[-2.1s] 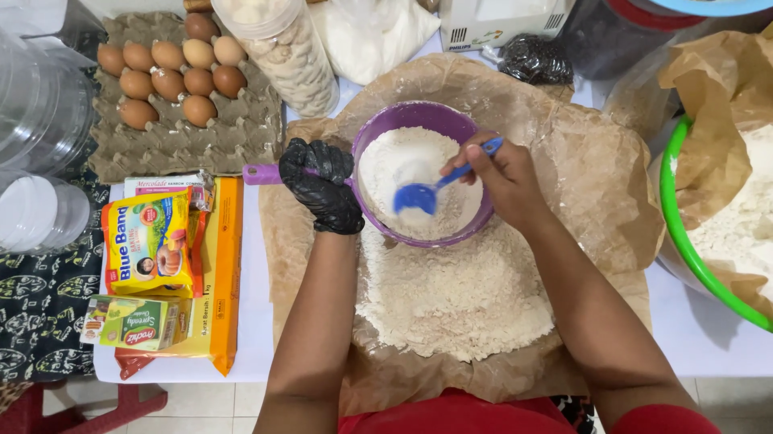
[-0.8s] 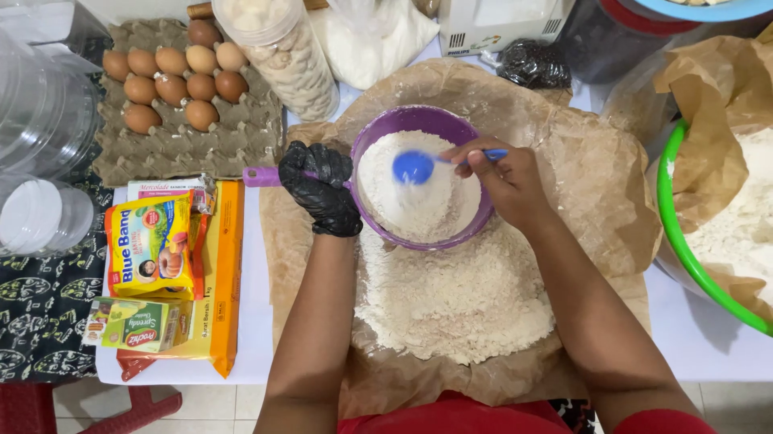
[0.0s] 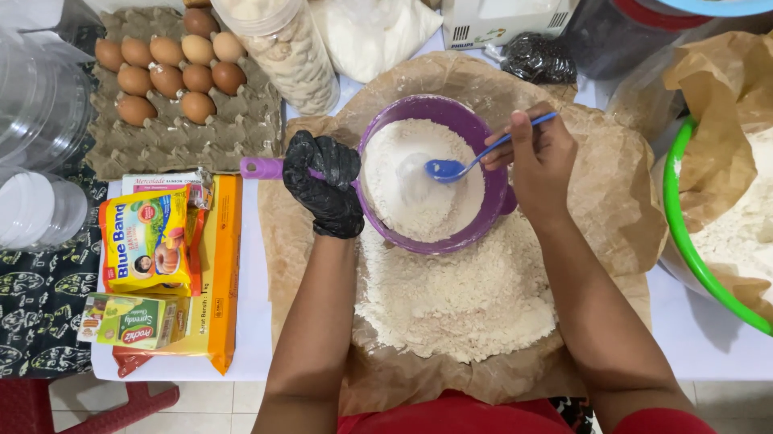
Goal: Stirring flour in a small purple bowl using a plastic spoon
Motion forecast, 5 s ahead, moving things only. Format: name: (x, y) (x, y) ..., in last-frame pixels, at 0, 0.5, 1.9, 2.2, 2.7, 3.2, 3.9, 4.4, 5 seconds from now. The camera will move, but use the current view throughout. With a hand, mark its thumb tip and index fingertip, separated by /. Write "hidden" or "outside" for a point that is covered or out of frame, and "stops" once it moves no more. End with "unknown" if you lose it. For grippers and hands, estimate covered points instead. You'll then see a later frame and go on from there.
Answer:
blue plastic spoon: (482, 153) (447, 148) (477, 152) (457, 150) (445, 149) (441, 174) (455, 172) (463, 146) (454, 135)
left hand: (297, 142)/(316, 173) (301, 145)/(317, 175) (290, 146)/(311, 173) (286, 147)/(310, 174) (281, 153)/(311, 170) (279, 153)/(310, 167) (288, 146)/(312, 173) stops
right hand: (524, 113)/(516, 129) (467, 147)/(459, 150) (523, 118)/(503, 133) (478, 155)/(465, 161) (476, 135)/(458, 147) (468, 145)/(453, 160) (475, 144)/(464, 161) (481, 137)/(468, 143) (466, 144)/(456, 140)

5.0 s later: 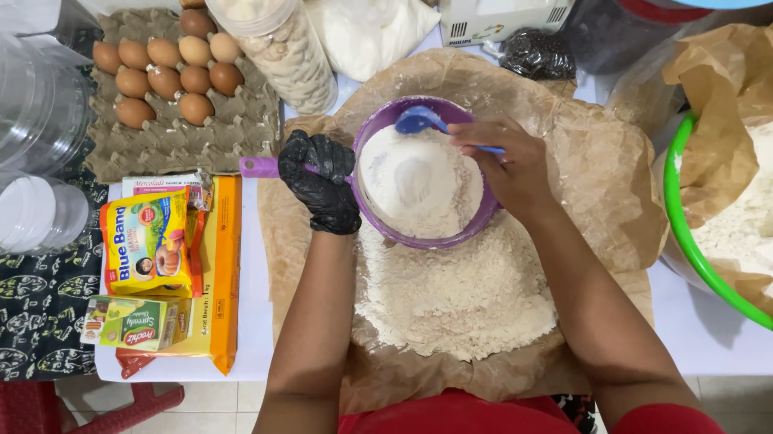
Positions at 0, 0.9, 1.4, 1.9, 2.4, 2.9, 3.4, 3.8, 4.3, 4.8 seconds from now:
blue plastic spoon: (449, 131) (451, 140) (479, 129) (497, 144) (467, 146) (469, 167) (448, 182) (425, 184) (433, 158) (432, 151)
left hand: (284, 142)/(311, 169) (293, 140)/(311, 170) (293, 142)/(314, 170) (288, 140)/(312, 167) (285, 143)/(311, 168) (280, 151)/(300, 168) (281, 159)/(308, 174) (287, 176)/(317, 178) (286, 150)/(313, 174) (291, 148)/(315, 172)
right hand: (462, 140)/(452, 137) (465, 136)/(461, 135) (497, 118)/(507, 117) (516, 122)/(526, 123) (470, 146)/(486, 136) (465, 162)/(479, 158) (443, 170)/(445, 162) (435, 164)/(436, 161) (446, 167)/(438, 170) (460, 150)/(444, 160)

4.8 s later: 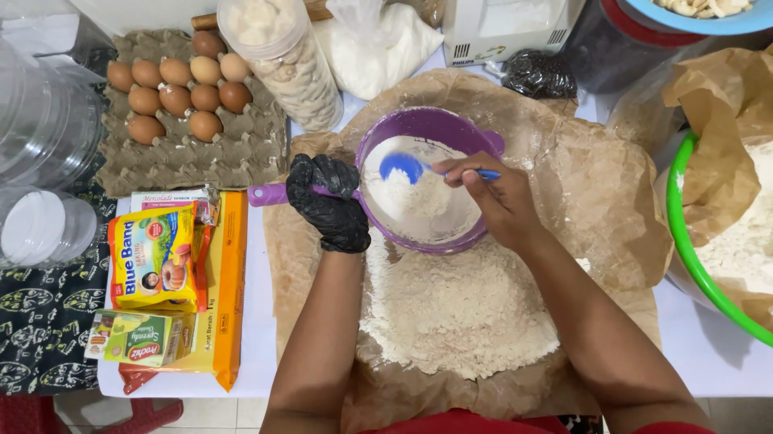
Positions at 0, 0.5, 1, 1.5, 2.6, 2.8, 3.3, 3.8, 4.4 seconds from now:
blue plastic spoon: (436, 170) (435, 177) (454, 184) (456, 162) (428, 171) (438, 183) (445, 173) (411, 203) (459, 150)
right hand: (464, 170)/(448, 179) (462, 163)/(447, 174) (470, 162)/(462, 173) (469, 160)/(460, 169) (450, 177)/(437, 186) (458, 178)/(446, 188) (467, 167)/(449, 174) (425, 211)/(411, 217) (477, 153)/(465, 158)

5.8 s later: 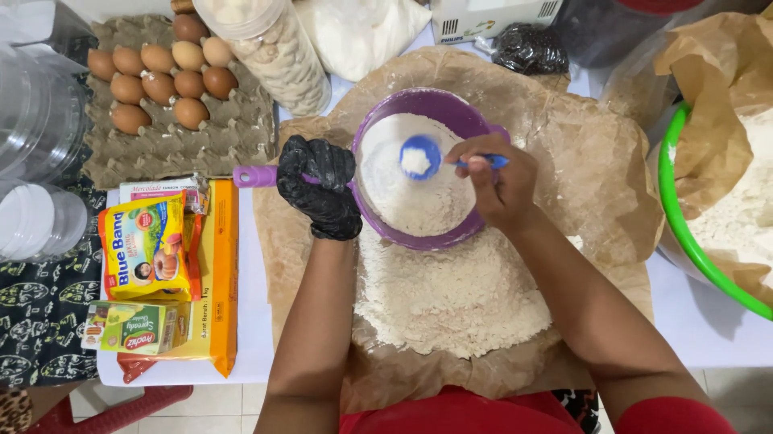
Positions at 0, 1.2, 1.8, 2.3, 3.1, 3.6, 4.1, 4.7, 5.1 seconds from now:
blue plastic spoon: (452, 160) (444, 155) (415, 162) (426, 151) (424, 168) (449, 163) (461, 140) (462, 133) (453, 143)
right hand: (472, 160)/(464, 164) (479, 146)/(464, 150) (431, 170)/(428, 169) (448, 158)/(446, 161) (448, 156)/(440, 164) (480, 129)/(468, 144) (495, 111)/(484, 126) (503, 99)/(495, 113) (487, 113)/(481, 122)

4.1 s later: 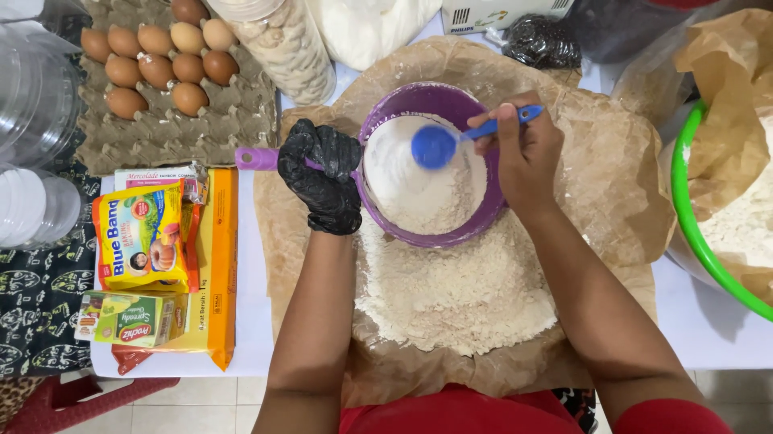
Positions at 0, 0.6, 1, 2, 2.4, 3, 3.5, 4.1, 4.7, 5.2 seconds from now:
blue plastic spoon: (471, 134) (473, 127) (464, 137) (456, 132) (468, 121) (457, 164) (420, 164) (461, 184) (457, 150) (458, 154)
left hand: (299, 135)/(313, 164) (301, 138)/(313, 169) (306, 141)/(316, 171) (299, 136)/(311, 165) (300, 137)/(313, 166) (299, 138)/(311, 165) (302, 136)/(312, 164) (281, 144)/(306, 166) stops
right hand: (509, 105)/(495, 120) (518, 93)/(508, 107) (500, 107)/(493, 116) (485, 117)/(477, 125) (505, 99)/(498, 105) (476, 125)/(475, 132) (435, 163)/(426, 165) (473, 153)/(464, 173) (472, 142)/(465, 155) (476, 125)/(465, 142)

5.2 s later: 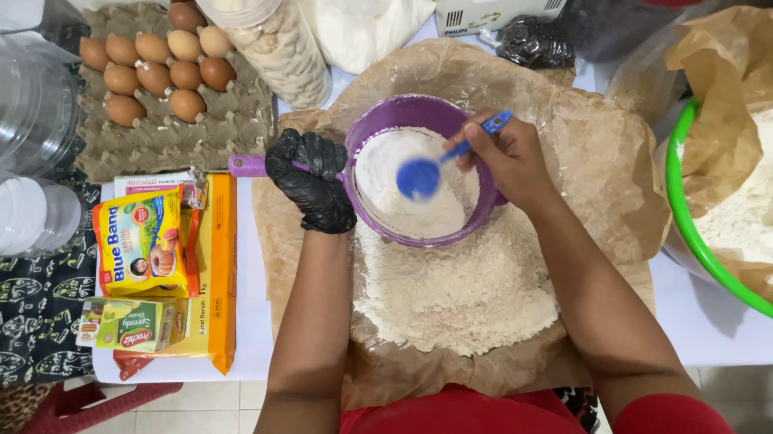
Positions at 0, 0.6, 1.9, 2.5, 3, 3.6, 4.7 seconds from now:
blue plastic spoon: (451, 154) (429, 160) (410, 174) (448, 126) (479, 137) (466, 130) (475, 141)
left hand: (273, 144)/(300, 166) (277, 141)/(300, 160) (286, 136)/(300, 162) (284, 134)/(300, 162) (289, 132)/(303, 161) stops
right hand: (468, 126)/(457, 143) (450, 141)/(434, 153) (419, 167)/(414, 176) (465, 133)/(455, 135) (494, 125)/(486, 126) (485, 121)/(477, 120) (484, 123)/(491, 127)

